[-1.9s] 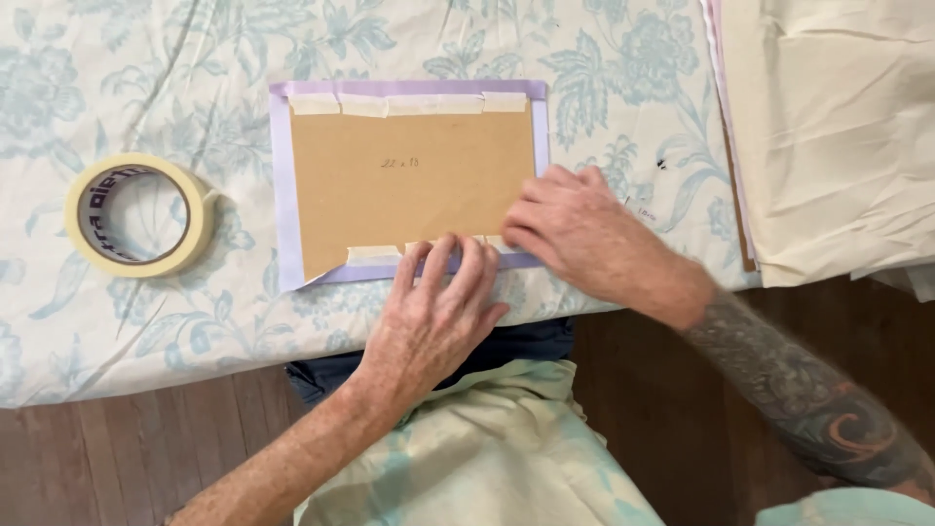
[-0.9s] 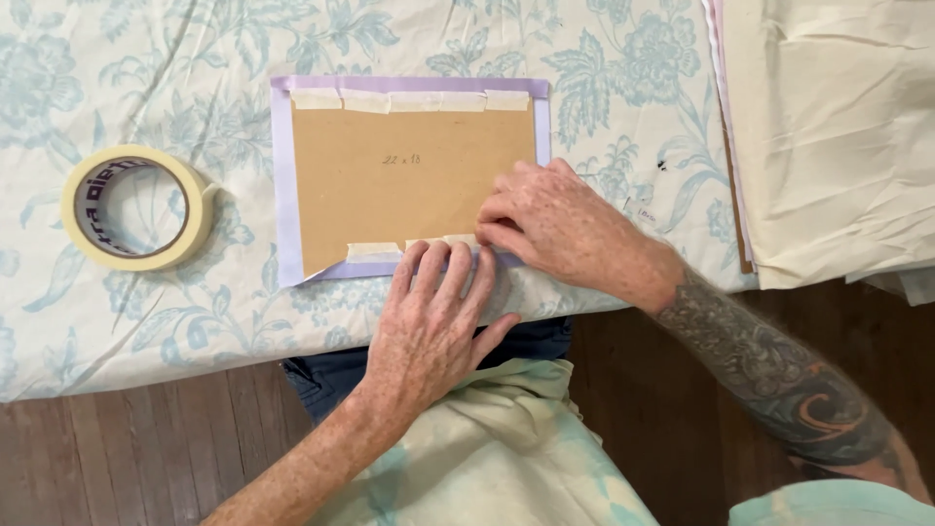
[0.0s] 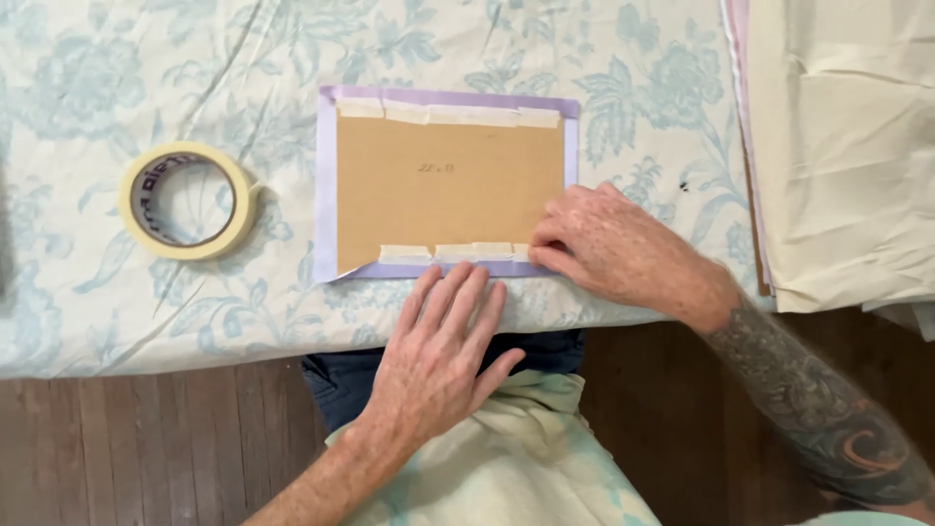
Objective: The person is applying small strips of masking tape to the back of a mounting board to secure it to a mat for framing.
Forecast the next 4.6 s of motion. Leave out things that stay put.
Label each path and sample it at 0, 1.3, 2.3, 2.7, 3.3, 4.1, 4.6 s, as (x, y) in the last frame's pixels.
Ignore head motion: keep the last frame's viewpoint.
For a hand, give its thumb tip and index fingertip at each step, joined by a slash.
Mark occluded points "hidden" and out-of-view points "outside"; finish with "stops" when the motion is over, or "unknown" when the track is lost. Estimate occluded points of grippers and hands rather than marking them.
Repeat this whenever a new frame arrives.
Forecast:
roll of cream masking tape: (187, 200) (177, 202) (177, 203) (183, 196) (181, 216) (146, 197) (178, 224)
small strip of masking tape: hidden hidden (242, 198) (227, 190) (207, 193) (196, 193) (214, 191)
left hand: (525, 351)/(499, 286) (242, 272)/(210, 235) (232, 214)/(238, 184) (230, 197)/(235, 186) (201, 189)/(207, 194) (191, 203)/(193, 174) (199, 187)/(218, 189)
right hand: (527, 255)/(546, 267) (347, 208)/(339, 201) (250, 199)/(232, 173) (216, 199)/(213, 181) (201, 194)/(191, 179) (200, 198)/(185, 159) (216, 194)/(208, 178)

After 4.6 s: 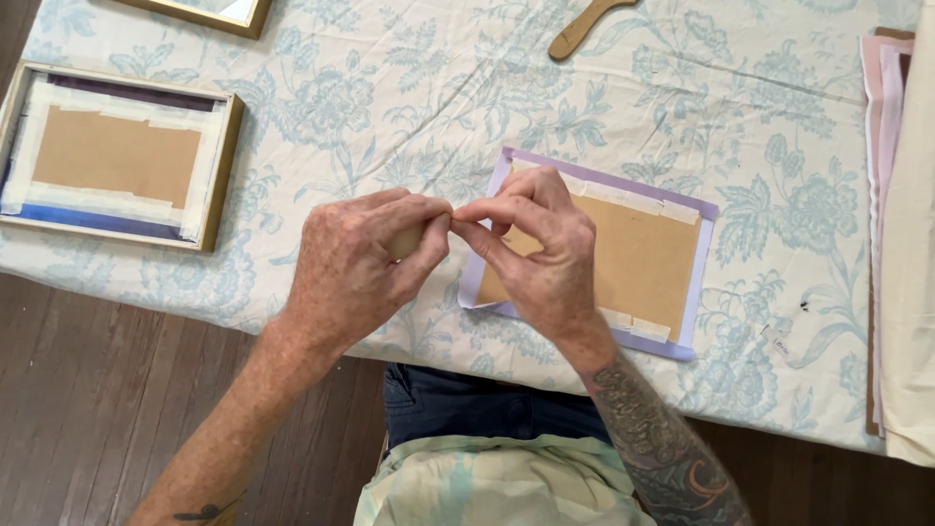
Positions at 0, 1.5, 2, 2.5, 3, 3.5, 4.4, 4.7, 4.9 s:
roll of cream masking tape: (397, 234) (357, 206) stops
small strip of masking tape: (454, 219) (502, 293) (489, 289) (488, 294) (485, 295) stops
left hand: (446, 214)/(454, 218) (473, 288)/(467, 287) (468, 282)/(466, 289) stops
right hand: (452, 222)/(460, 210) (512, 295)/(512, 286) (495, 294)/(497, 282) (490, 295)/(495, 290) stops

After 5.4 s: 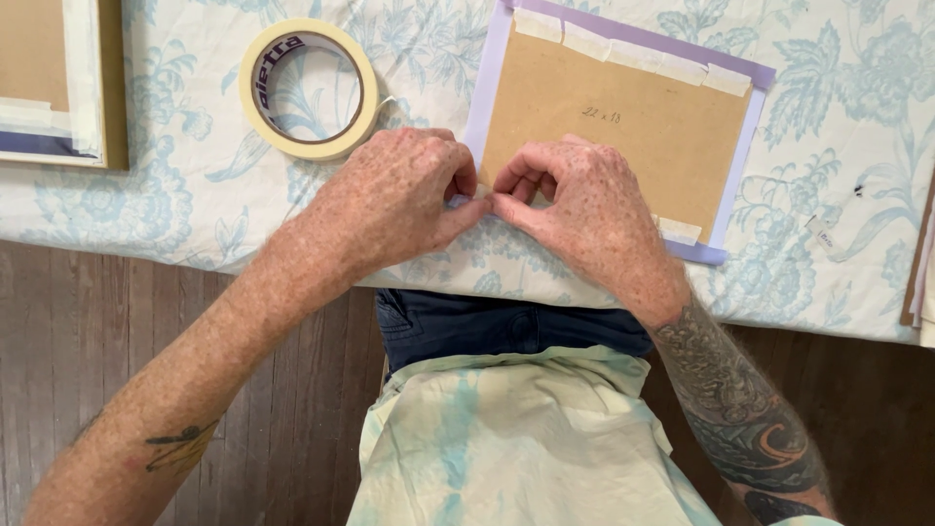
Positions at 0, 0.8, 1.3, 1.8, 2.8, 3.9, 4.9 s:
small strip of masking tape: (485, 194) (494, 196) (497, 198) stops
left hand: (474, 199)/(463, 198) (469, 202)/(463, 182) (470, 202)/(471, 178) (473, 200)/(470, 176) (480, 198)/(474, 188) (488, 181)/(485, 184) (488, 172)/(478, 179)
right hand: (493, 206)/(500, 196) (507, 210)/(502, 181) (515, 207)/(514, 183) (515, 211)/(520, 175) (500, 211)/(505, 202) (504, 202)/(534, 197) (505, 199)/(553, 202)

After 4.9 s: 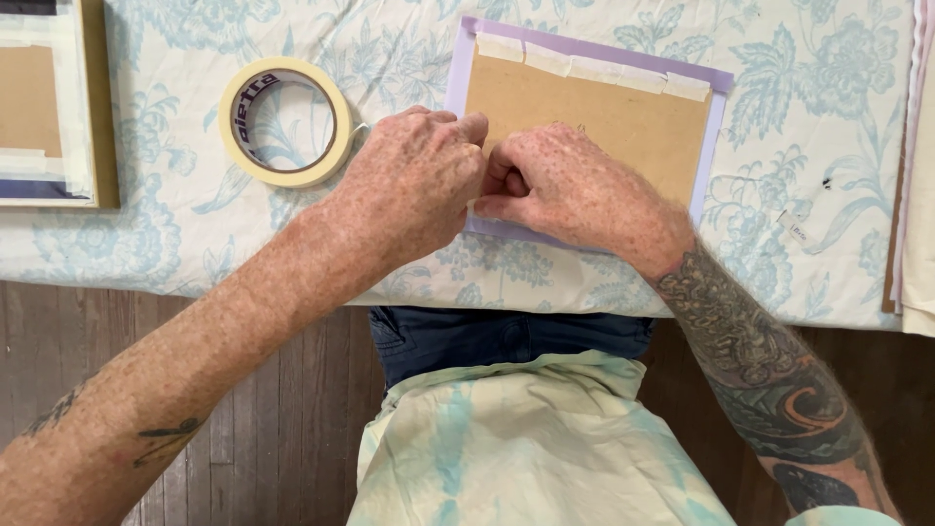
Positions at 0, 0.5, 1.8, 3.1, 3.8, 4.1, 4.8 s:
left hand: (458, 184)/(449, 192) (452, 197)/(459, 190) (451, 180)/(471, 157) (488, 265)/(458, 227) (481, 241)/(462, 222) (487, 250)/(471, 219) (511, 274)/(494, 212)
right hand: (473, 209)/(518, 209) (470, 201)/(515, 209) (505, 198)/(506, 186) (432, 194)/(453, 202) (467, 198)/(483, 204) (491, 211)/(512, 223) (654, 211)/(644, 212)

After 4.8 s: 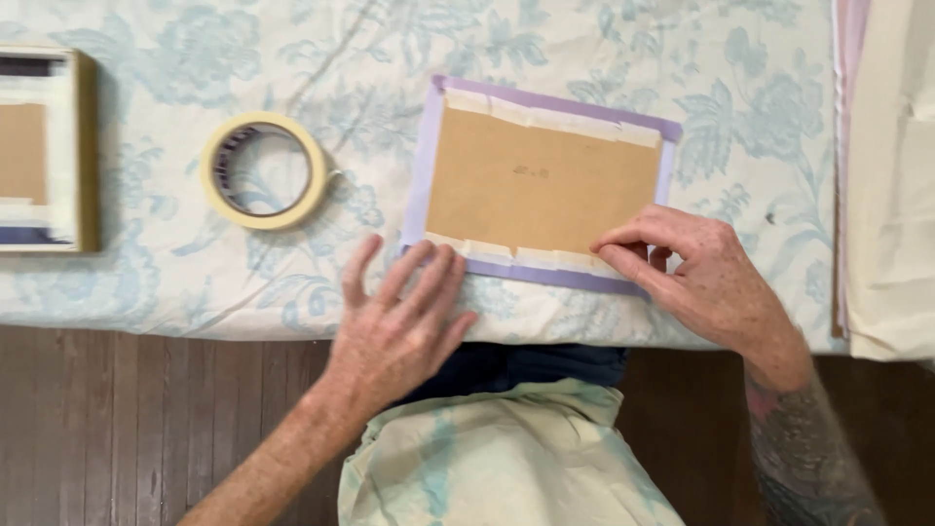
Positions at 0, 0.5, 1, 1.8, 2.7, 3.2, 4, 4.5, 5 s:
roll of cream masking tape: (266, 171) (268, 172) (270, 206) (274, 206) (279, 170) (305, 174) stops
small strip of masking tape: hidden hidden hidden (351, 207) (424, 320) (675, 293) (651, 272) (638, 278) (636, 276)
left hand: (478, 313)/(459, 256) (320, 220)/(302, 166) (307, 249)/(315, 193) (337, 216)/(341, 197) (343, 170)/(341, 161) (608, 275)/(621, 241) (635, 264)/(647, 241) (615, 260)/(637, 237) (615, 259)/(631, 243)
right hand: (603, 255)/(595, 255) (397, 219)/(378, 148) (336, 216)/(327, 196) (341, 226)/(332, 187) (429, 334)/(423, 313) (686, 297)/(689, 293) (661, 271)/(656, 268) (652, 278)/(655, 284) (651, 278)/(652, 283)

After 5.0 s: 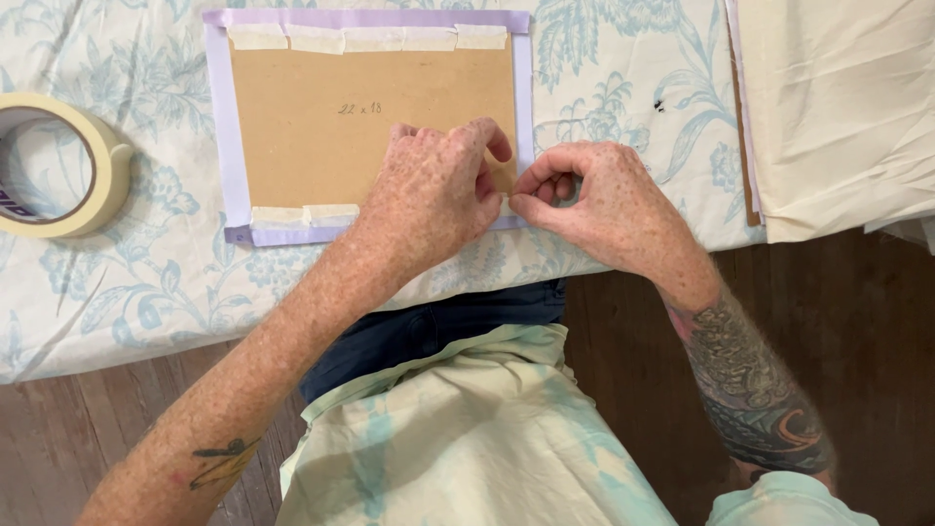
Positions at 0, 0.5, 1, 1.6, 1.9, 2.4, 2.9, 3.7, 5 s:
left hand: (483, 188)/(498, 165) (482, 189)/(497, 169) (492, 201)/(504, 178) (501, 192)/(492, 205) (495, 191)/(487, 208) (491, 195)/(488, 211) (491, 202)/(494, 201) (496, 202)/(490, 198) (489, 196)/(479, 203)

